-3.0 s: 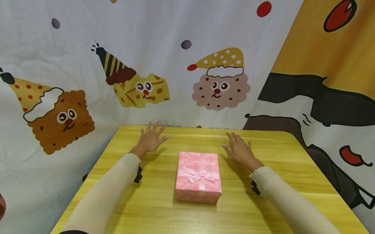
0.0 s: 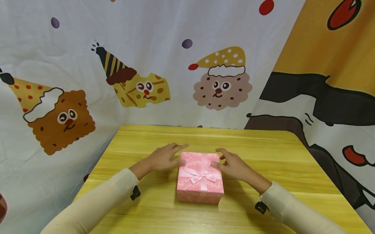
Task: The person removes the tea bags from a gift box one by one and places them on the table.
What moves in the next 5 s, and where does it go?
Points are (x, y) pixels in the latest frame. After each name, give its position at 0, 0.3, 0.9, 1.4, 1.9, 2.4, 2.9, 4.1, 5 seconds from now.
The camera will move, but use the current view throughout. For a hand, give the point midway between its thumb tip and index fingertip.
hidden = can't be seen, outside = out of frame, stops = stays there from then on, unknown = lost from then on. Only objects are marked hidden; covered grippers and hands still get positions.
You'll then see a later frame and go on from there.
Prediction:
pink gift box lid with bow: (200, 174) (200, 174) (200, 173) (200, 173) (200, 173) (201, 169) (197, 162) (167, 161) (149, 161)
left hand: (188, 154) (188, 156) (188, 158) (189, 158) (189, 158) (188, 153) (185, 146) (156, 145) (138, 145)
right hand: (214, 157) (215, 159) (213, 161) (213, 161) (213, 160) (214, 156) (211, 150) (184, 149) (168, 150)

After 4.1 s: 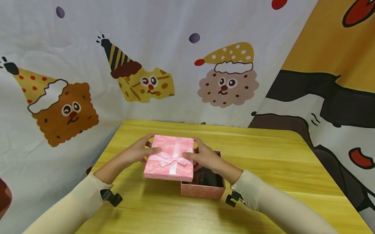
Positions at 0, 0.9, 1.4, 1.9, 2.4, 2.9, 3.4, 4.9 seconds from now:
pink gift box lid with bow: (171, 157) (151, 157) (146, 158) (144, 161) (143, 164) (143, 165) (143, 165) (147, 164)
left hand: (160, 141) (142, 141) (137, 144) (137, 148) (137, 152) (137, 154) (135, 154) (150, 142)
right hand: (188, 146) (172, 146) (166, 150) (158, 153) (155, 156) (154, 157) (154, 157) (167, 149)

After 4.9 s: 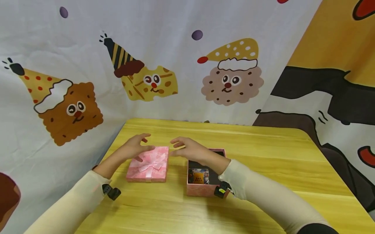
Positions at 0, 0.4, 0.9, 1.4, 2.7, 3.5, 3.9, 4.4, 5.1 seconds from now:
left hand: (154, 141) (161, 140) (172, 140) (184, 142) (196, 154) stops
right hand: (170, 148) (178, 148) (186, 148) (195, 149) (207, 152) (201, 159) (196, 165) (197, 166) (200, 163)

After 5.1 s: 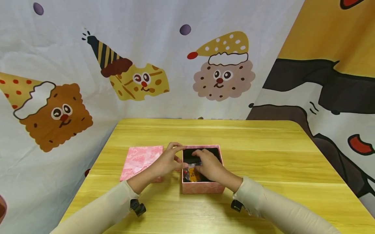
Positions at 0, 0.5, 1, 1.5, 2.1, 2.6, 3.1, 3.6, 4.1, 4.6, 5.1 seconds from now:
tea bag with orange label: (192, 174) (192, 174) (192, 172) (193, 168) (204, 153) (219, 144) (227, 140) (233, 140) (236, 142) (235, 146) (235, 148)
right hand: (194, 162) (192, 163) (191, 172) (191, 164) (202, 146) (218, 137) (227, 132) (234, 131) (238, 134) (237, 138) (238, 140)

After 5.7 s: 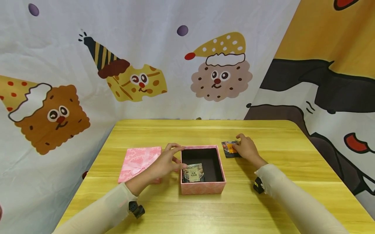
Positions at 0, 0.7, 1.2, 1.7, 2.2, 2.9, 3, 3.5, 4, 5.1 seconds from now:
right hand: (237, 140) (236, 141) (232, 141) (227, 141) (219, 142) (209, 150) (206, 152) (193, 161) (193, 166) (192, 162)

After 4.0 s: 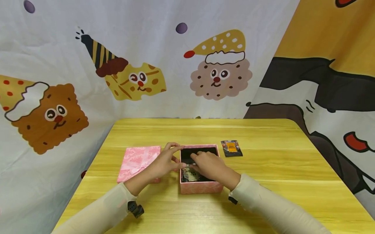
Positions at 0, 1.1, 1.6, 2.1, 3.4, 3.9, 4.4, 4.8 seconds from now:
tea bag with pale green label: (192, 174) (190, 171) (193, 171) (189, 172) (228, 146) (238, 152) (238, 160) (237, 164)
right hand: (192, 165) (191, 161) (192, 163) (187, 173) (226, 137) (236, 142) (236, 151) (235, 156)

